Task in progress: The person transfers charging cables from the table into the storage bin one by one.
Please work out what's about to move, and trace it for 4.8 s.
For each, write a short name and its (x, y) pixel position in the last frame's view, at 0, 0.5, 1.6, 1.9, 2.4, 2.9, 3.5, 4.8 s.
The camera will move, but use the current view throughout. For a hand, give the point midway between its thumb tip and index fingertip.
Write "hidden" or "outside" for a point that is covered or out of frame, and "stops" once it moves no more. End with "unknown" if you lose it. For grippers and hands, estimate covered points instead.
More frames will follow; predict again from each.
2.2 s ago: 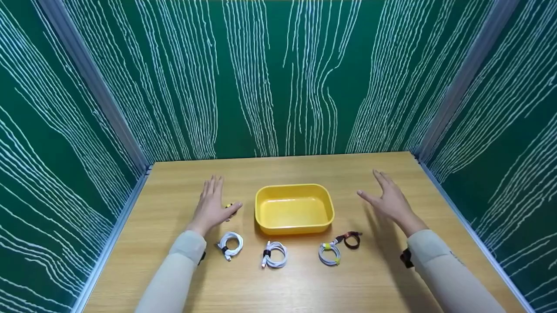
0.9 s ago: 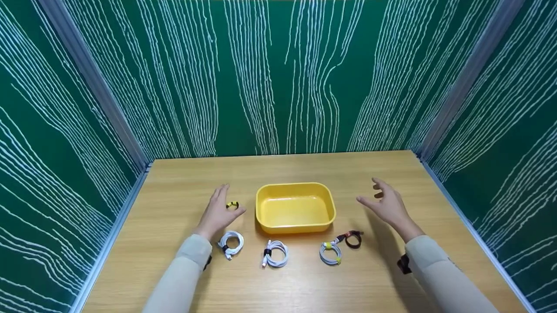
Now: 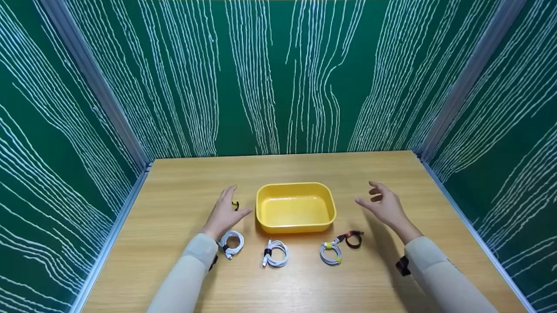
left hand: (255, 194) (258, 195) (265, 199) (266, 199) (268, 200) (270, 198) stops
right hand: (374, 188) (371, 190) (366, 202) (363, 204) (361, 208) (359, 214) (357, 221) (358, 234)

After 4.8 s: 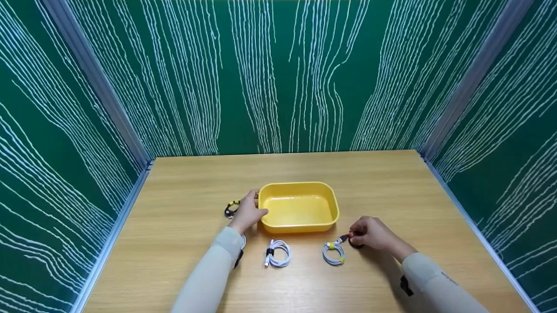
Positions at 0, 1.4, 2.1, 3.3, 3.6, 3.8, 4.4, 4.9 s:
black coiled cable with red tie: (354, 240) (354, 241) (353, 238) (357, 225) (355, 221) (353, 217) (347, 212) (341, 211)
right hand: (361, 235) (362, 235) (362, 230) (365, 218) (363, 213) (360, 210) (356, 205) (351, 205)

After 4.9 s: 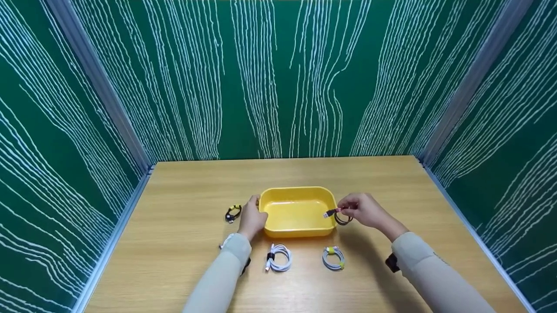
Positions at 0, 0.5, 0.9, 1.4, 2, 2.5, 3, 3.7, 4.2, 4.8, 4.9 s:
black coiled cable with red tie: (341, 216) (335, 214) (331, 212) (326, 212) (322, 218) (319, 221) stops
right hand: (351, 209) (345, 207) (341, 205) (335, 206) (331, 211) (328, 215) (327, 219) (329, 221) (328, 217) (330, 214) (331, 213)

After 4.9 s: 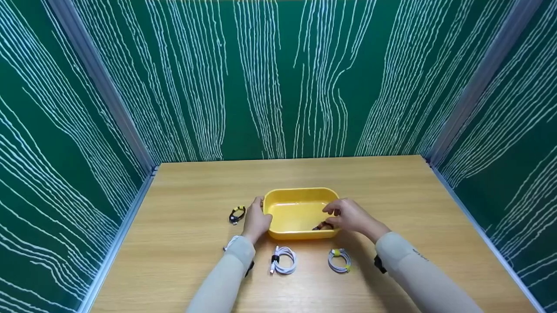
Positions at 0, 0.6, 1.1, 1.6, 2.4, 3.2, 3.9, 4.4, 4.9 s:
right hand: (336, 215) (340, 215) (343, 217) (345, 221) (347, 230) (344, 246) (344, 254) stops

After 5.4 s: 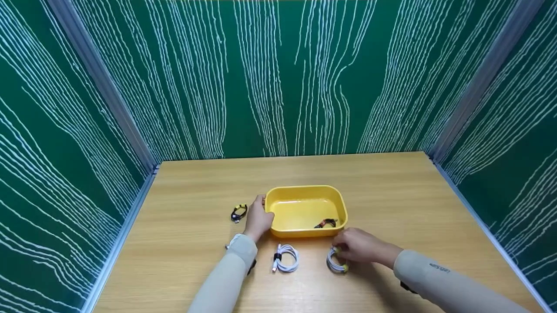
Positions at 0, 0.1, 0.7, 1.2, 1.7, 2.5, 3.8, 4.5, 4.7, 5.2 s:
white coiled cable with yellow ties: (338, 259) (338, 258) (340, 253) (340, 245) (340, 236) (337, 224) (332, 210) (325, 206) stops
right hand: (348, 252) (348, 250) (350, 247) (352, 237) (350, 229) (348, 215) (342, 203) (336, 199) stops

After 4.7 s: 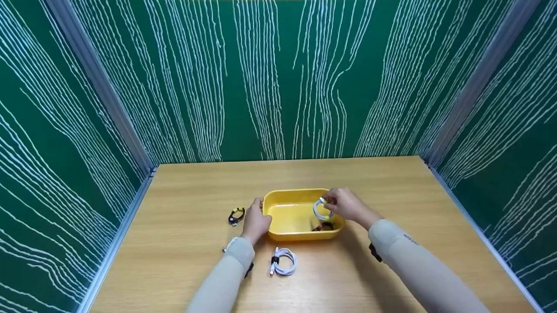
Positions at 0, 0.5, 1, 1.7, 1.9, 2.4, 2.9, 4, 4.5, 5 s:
right hand: (334, 202) (334, 204) (334, 204) (332, 206) (332, 206) (335, 204) (331, 205) (331, 206) (330, 209) (329, 213)

